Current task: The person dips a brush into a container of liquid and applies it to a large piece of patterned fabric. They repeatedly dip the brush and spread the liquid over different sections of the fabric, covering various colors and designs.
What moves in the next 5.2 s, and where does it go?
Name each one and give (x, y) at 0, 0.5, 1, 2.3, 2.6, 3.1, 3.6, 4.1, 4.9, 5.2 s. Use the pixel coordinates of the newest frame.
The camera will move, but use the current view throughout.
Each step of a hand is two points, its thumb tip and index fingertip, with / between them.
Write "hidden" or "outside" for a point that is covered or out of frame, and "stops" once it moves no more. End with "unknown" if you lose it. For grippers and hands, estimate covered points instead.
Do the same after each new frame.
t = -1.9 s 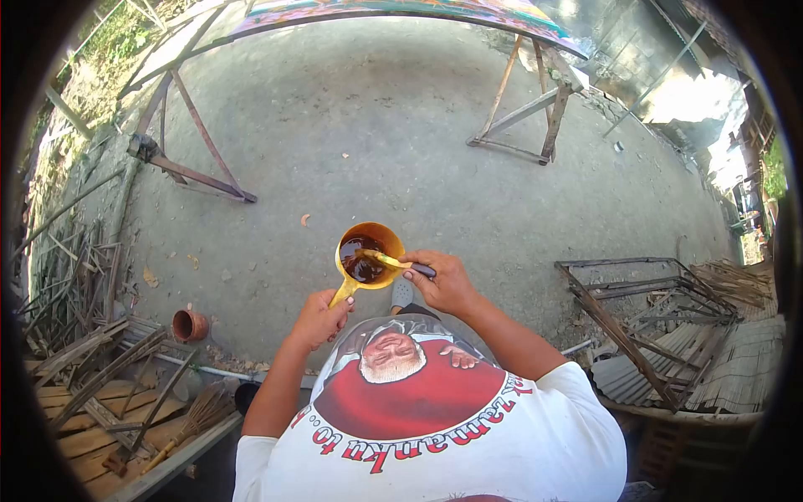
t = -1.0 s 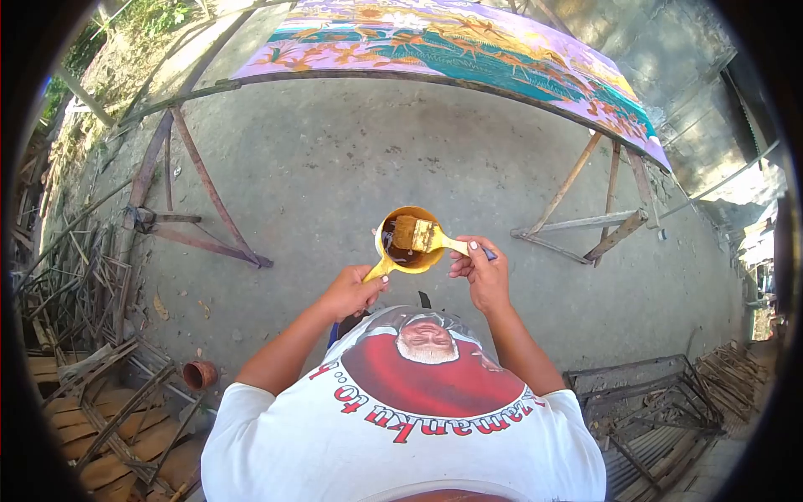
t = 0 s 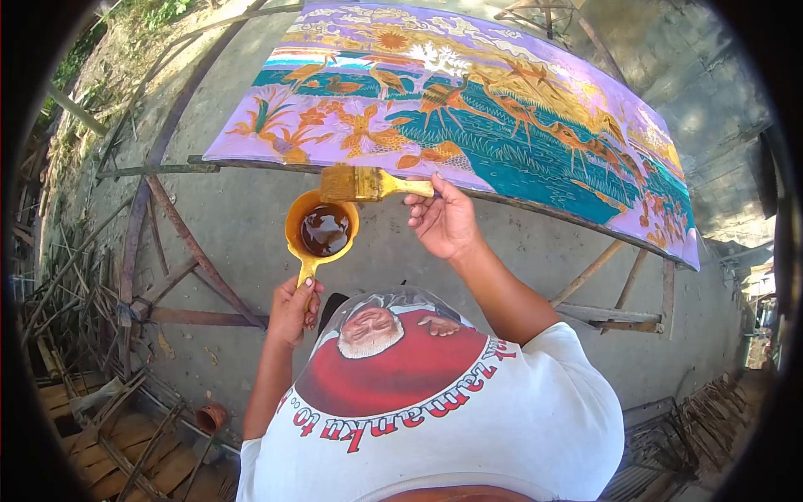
yellow plastic dipper with handle: (320, 230) (232, 209) (213, 223) (213, 223) (216, 221) (221, 220) (224, 217) (225, 211) stops
wide yellow-handled paintbrush: (374, 184) (479, 63) (455, 64) (458, 57) (458, 58) (465, 53) (463, 63) (473, 49) (470, 66) (481, 68)
left hand: (311, 276)/(320, 289) (230, 241)/(242, 250) (212, 244)/(227, 247) (211, 247)/(227, 248) (213, 244)/(230, 247) (219, 242)/(235, 247) (221, 240)/(238, 245) (222, 234)/(238, 239) stops
right hand: (437, 173)/(412, 179) (511, 76)/(499, 75) (473, 68)/(468, 71) (479, 62)/(476, 65) (476, 62)/(473, 65) (482, 52)/(480, 56) (482, 59)/(478, 64) (487, 48)/(482, 51) (488, 69)/(483, 72) (498, 70)/(494, 73)

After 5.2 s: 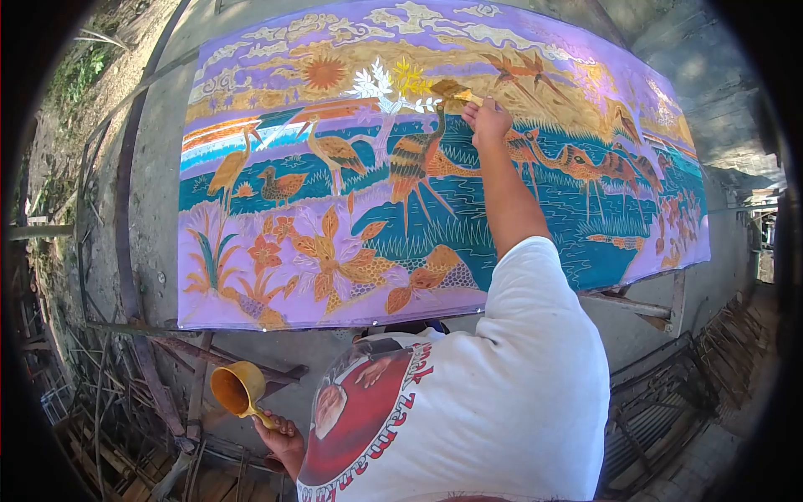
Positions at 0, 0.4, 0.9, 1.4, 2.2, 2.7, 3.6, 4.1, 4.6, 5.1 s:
yellow plastic dipper with handle: (238, 389) (240, 391) (237, 389) (242, 387) (243, 394) (242, 395) (246, 401) stops
wide yellow-handled paintbrush: (459, 93) (460, 100) (456, 109) (438, 109) (405, 98) (395, 80) (385, 74) (372, 87) (379, 83) (378, 66)
left hand: (251, 413)/(266, 411) (251, 413)/(266, 412) (248, 411)/(264, 410) (252, 410)/(267, 408) (257, 416)/(271, 413) (256, 417)/(270, 414) (260, 421)/(275, 418) stops
right hand: (486, 93)/(479, 96) (492, 94)/(484, 98) (487, 101)/(482, 105) (468, 105)/(461, 108) (432, 91)/(426, 94) (418, 74)/(412, 77) (404, 64)/(399, 69) (397, 74)/(391, 79) (400, 66)/(397, 71) (390, 50)/(387, 53)

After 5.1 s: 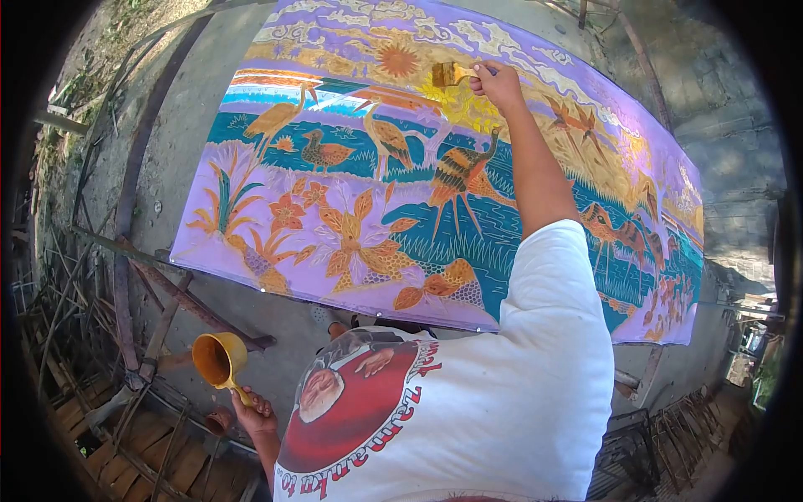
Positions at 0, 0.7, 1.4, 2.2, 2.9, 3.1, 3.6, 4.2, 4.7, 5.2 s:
yellow plastic dipper with handle: (220, 360) (219, 360) (221, 357) (224, 354) (229, 365) (231, 368) (230, 367) (231, 374) stops
wide yellow-handled paintbrush: (458, 74) (451, 85) (466, 89) (456, 83) (366, 95) (375, 83) (349, 90) (374, 99) (351, 105) (353, 104)
left hand: (229, 386)/(245, 386) (229, 385)/(245, 385) (230, 383)/(246, 383) (234, 381)/(250, 382) (243, 391)/(259, 392) (244, 392)/(261, 393) (244, 392)/(259, 394) (246, 398)/(261, 399) stops
right hand: (475, 64)/(470, 65) (466, 68)/(466, 72) (484, 78)/(482, 80) (484, 75)/(476, 76) (368, 79)/(369, 76) (375, 71)/(377, 68) (362, 76)/(364, 76) (374, 79)/(377, 76) (350, 85)/(353, 82) (359, 83)/(360, 81)

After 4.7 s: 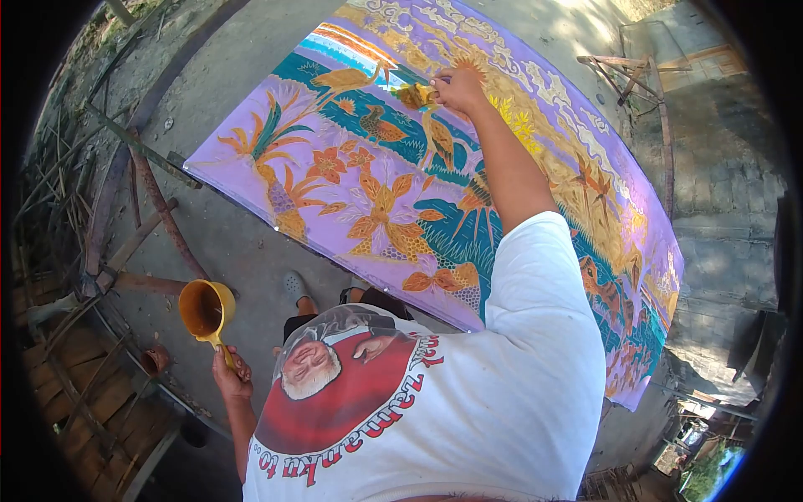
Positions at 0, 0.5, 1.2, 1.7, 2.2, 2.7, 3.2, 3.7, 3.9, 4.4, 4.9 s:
yellow plastic dipper with handle: (206, 311) (207, 312) (206, 306) (192, 273) (167, 238) (170, 167) (149, 135) (148, 124) (143, 124) (125, 124) (124, 127)
wide yellow-handled paintbrush: (424, 94) (426, 94) (450, 87) (198, 241) (171, 250) (322, 100) (386, 100) (392, 96) (376, 83) (369, 75) (394, 86)
left hand: (215, 343)/(230, 348) (215, 343)/(230, 348) (213, 340)/(228, 346) (186, 319)/(202, 332) (156, 279)/(171, 295) (147, 210)/(163, 227) (120, 179)/(137, 193) (118, 163)/(133, 178) (113, 161)/(126, 176) (100, 161)/(112, 174) (100, 162)/(113, 174)
right hand: (432, 77)/(434, 76) (441, 79)/(440, 78) (463, 77)/(462, 78) (220, 214)/(213, 199) (173, 239)/(177, 234) (375, 127)/(353, 118) (398, 112)/(396, 106) (402, 107)/(402, 102) (389, 94)/(389, 90) (382, 84)/(382, 82) (408, 96)/(407, 93)

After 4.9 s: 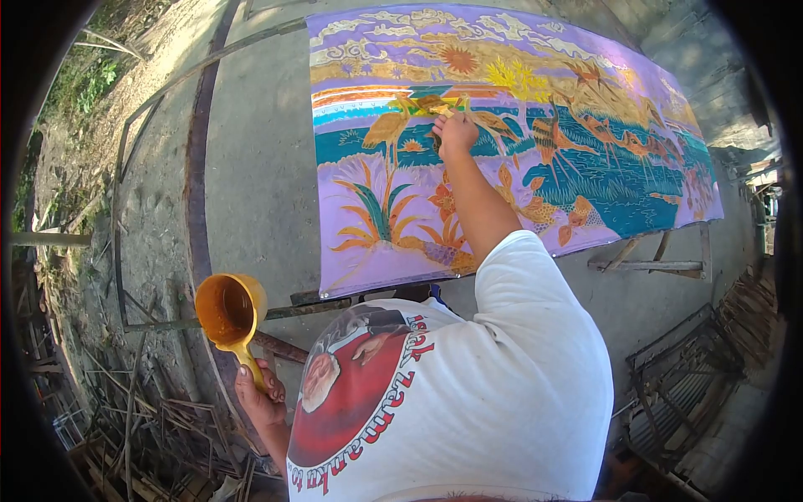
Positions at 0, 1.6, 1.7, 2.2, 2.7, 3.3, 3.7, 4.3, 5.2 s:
yellow plastic dipper with handle: (231, 314) (239, 328) (238, 328) (232, 332) (227, 336) (226, 333) (230, 297) (236, 250) (235, 284)
wide yellow-handled paintbrush: (437, 108) (364, 104) (372, 101) (365, 101) (336, 106) (300, 112) (216, 257) (259, 173) (413, 97)
left hand: (238, 363)/(260, 361) (248, 375)/(270, 373) (246, 375)/(269, 373) (243, 377)/(265, 375) (239, 380)/(260, 378) (238, 376)/(258, 375) (237, 340)/(258, 344) (242, 293)/(261, 299) (241, 328)/(262, 330)
right hand: (456, 109)/(449, 107) (384, 100)/(379, 100) (390, 96)/(385, 97) (379, 99)/(375, 100) (349, 102)/(345, 105) (322, 103)/(315, 105) (219, 234)/(221, 237) (301, 142)/(286, 155) (429, 95)/(423, 96)

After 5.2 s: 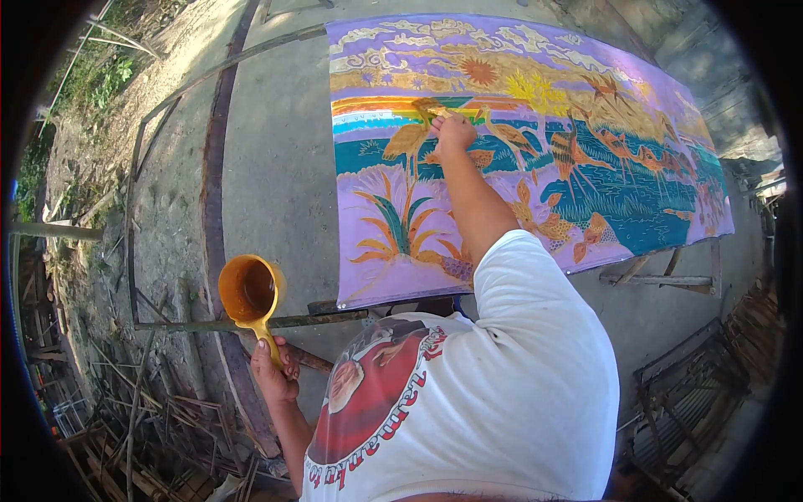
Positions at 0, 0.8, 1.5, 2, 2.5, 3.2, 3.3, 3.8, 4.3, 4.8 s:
yellow plastic dipper with handle: (252, 292) (252, 301) (247, 308) (245, 306) (244, 301) (264, 264) (267, 256) (258, 247) (258, 275) (263, 278)
wide yellow-handled paintbrush: (434, 109) (400, 110) (374, 108) (338, 115) (350, 116) (269, 259) (271, 258) (397, 113) (417, 114) (315, 131)
left hand: (258, 336)/(279, 339) (259, 345)/(279, 347) (255, 352)/(275, 353) (253, 349)/(273, 352) (253, 345)/(272, 348) (270, 304)/(287, 313) (271, 296)/(288, 305) (262, 291)/(280, 297) (265, 319)/(284, 324) (269, 316)/(287, 324)
right hand: (451, 108)/(445, 109) (421, 107)/(414, 108) (390, 106)/(384, 105) (359, 110)/(349, 113) (365, 110)/(361, 112) (272, 265)/(273, 256) (273, 251)/(275, 244) (422, 108)/(408, 110) (436, 112)/(426, 114) (342, 114)/(333, 122)

